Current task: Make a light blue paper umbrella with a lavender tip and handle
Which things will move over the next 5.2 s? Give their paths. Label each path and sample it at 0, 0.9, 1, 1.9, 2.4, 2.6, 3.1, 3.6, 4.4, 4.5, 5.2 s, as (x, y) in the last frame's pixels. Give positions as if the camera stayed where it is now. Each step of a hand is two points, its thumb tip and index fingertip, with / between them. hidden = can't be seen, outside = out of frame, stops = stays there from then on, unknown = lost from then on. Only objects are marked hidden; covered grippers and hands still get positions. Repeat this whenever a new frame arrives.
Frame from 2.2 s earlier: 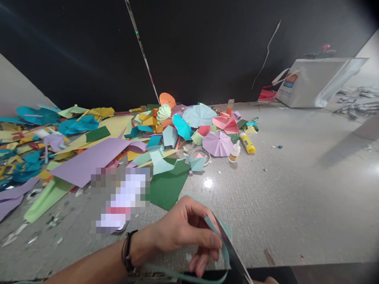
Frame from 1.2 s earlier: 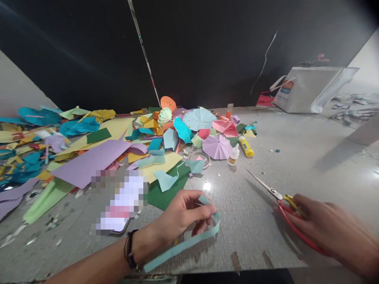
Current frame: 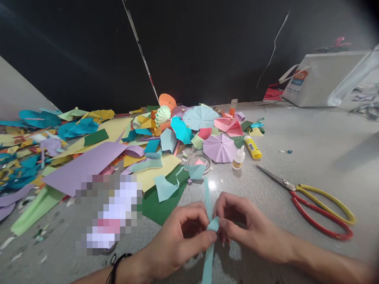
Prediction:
small white glue bottle: (239, 159) (239, 159) (239, 159) (239, 159) (239, 157) (237, 154) (255, 176) (246, 180) (242, 209) (238, 214) (237, 215)
light blue paper strip: (208, 200) (224, 205) (225, 205) (214, 225) (211, 236) (211, 237) (228, 261) (218, 232) (217, 247) (214, 249) (210, 249)
light blue paper strip: (209, 259) (159, 249) (161, 253) (172, 264) (172, 260) (175, 256) (207, 240) (184, 260) (186, 274) (184, 272) (180, 270)
left hand: (220, 235)/(204, 242) (185, 223)/(185, 225) (189, 224)/(187, 225) (214, 217)/(202, 224) (212, 216)/(205, 227) (210, 211)/(209, 218) (225, 244)/(223, 244) (212, 223)/(213, 229) (222, 235)/(217, 249) (220, 231)/(217, 245) (217, 231)/(217, 246)
right hand: (212, 224)/(222, 224) (222, 256)/(202, 227) (223, 251)/(205, 238) (215, 213)/(217, 222) (233, 161)/(241, 151) (234, 163)/(234, 163) (237, 178)/(246, 182) (229, 186)/(237, 184) (238, 215)/(236, 209) (231, 223)/(231, 214) (228, 231)/(228, 213)

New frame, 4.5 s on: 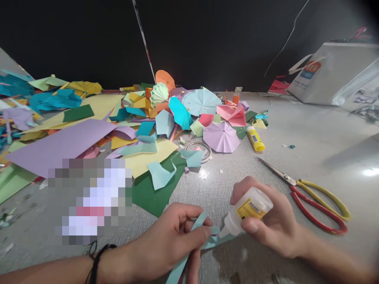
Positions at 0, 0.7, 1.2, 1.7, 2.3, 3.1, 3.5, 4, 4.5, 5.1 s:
left hand: (221, 226)/(215, 238) (219, 226)/(216, 240) (215, 224)/(215, 241) (218, 226)/(220, 245) (216, 226)/(226, 237) (218, 226)/(220, 243) (218, 226)/(216, 242) stops
right hand: (239, 221)/(237, 209) (235, 230)/(233, 208) (229, 228)/(249, 220) (232, 205)/(259, 221) unknown

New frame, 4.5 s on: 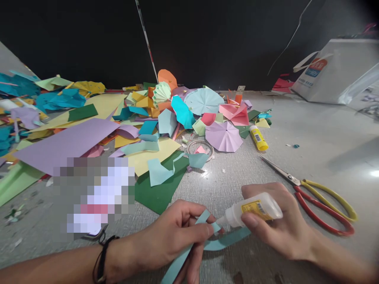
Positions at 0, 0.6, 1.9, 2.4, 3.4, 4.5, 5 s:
small white glue bottle: (253, 210) (251, 207) (257, 206) (258, 202) (265, 197) (255, 196) (253, 197)
left hand: (221, 225)/(220, 239) (222, 227)/(219, 240) (220, 225)/(221, 230) (221, 225)/(221, 234) (222, 225)/(221, 236) (218, 223)/(220, 231) (217, 225)/(219, 233)
right hand: (237, 210)/(265, 224) (235, 200)/(265, 221) (244, 204)/(265, 231) (247, 198)/(262, 226) (244, 191)/(263, 219) (248, 183)/(258, 216) (245, 186)/(256, 221)

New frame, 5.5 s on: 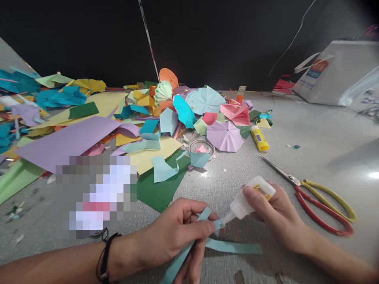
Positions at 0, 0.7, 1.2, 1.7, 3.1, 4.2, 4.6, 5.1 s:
small white glue bottle: (252, 198) (254, 198) (257, 197) (258, 202) (247, 162) stops
light blue paper strip: (179, 260) (180, 260) (180, 259) (180, 260) (180, 256) (179, 259) (180, 261) (205, 227)
left hand: (220, 223)/(221, 232) (220, 223)/(221, 231) (219, 222)/(220, 230) (220, 222)/(221, 231) (215, 225)/(220, 228) (220, 222)/(220, 225) (223, 224)/(220, 233) (229, 235)/(224, 240)
right hand: (242, 187)/(255, 215) (243, 190)/(255, 216) (247, 188)/(253, 214) (253, 198)/(248, 214) (235, 167)/(244, 157) (237, 217)/(227, 218) (220, 215)/(222, 219) (219, 216)/(226, 221)

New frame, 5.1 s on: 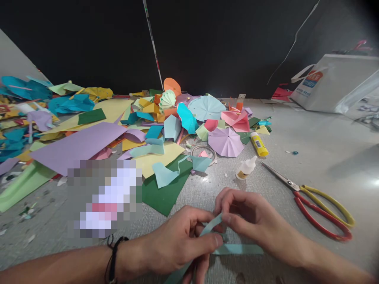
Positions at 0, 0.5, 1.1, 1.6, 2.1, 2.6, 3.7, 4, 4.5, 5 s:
light blue paper strip: (223, 249) (244, 243) (220, 245) (220, 246) (220, 246) (217, 255) (215, 258) stops
light blue paper strip: (207, 229) (214, 254) (265, 259) (306, 280) (254, 264) (253, 260) (244, 261) (252, 249) (250, 252) (251, 252)
left hand: (230, 236)/(226, 242) (219, 224)/(221, 231) (225, 229)/(223, 234) (219, 230)/(222, 233) (222, 230)/(223, 234) (223, 231)/(224, 237) (221, 225)/(221, 229) (221, 226)/(221, 230) (223, 226)/(222, 233) (223, 226)/(224, 234)
right hand: (220, 217)/(228, 222) (274, 206)/(273, 208) (353, 278)/(326, 252) outside/(310, 257) (255, 246)/(251, 250) (259, 257)/(247, 251) (235, 235)/(236, 240) (228, 236)/(233, 229) (221, 240)/(227, 230) (219, 234)/(226, 228)

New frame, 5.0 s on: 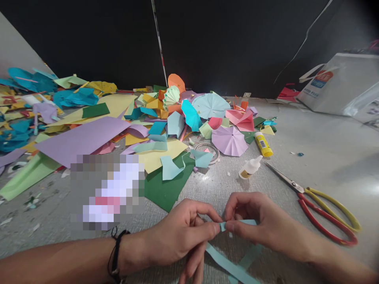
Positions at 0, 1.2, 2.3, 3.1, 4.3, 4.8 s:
light blue paper strip: (217, 256) (218, 255) (220, 255) (223, 251) (223, 251) (213, 234)
light blue paper strip: (253, 252) (252, 254) (248, 259) (242, 267) (241, 268) (241, 270)
left hand: (226, 225)/(227, 233) (227, 231)/(225, 233) (230, 233)/(228, 236) (231, 238)/(221, 238) (231, 237)/(224, 239) (213, 204)/(220, 211)
right hand: (221, 233)/(228, 227) (222, 225)/(226, 226) (230, 234)/(228, 233) (227, 243)/(227, 240) (227, 244)/(230, 243) (239, 244)/(242, 238)

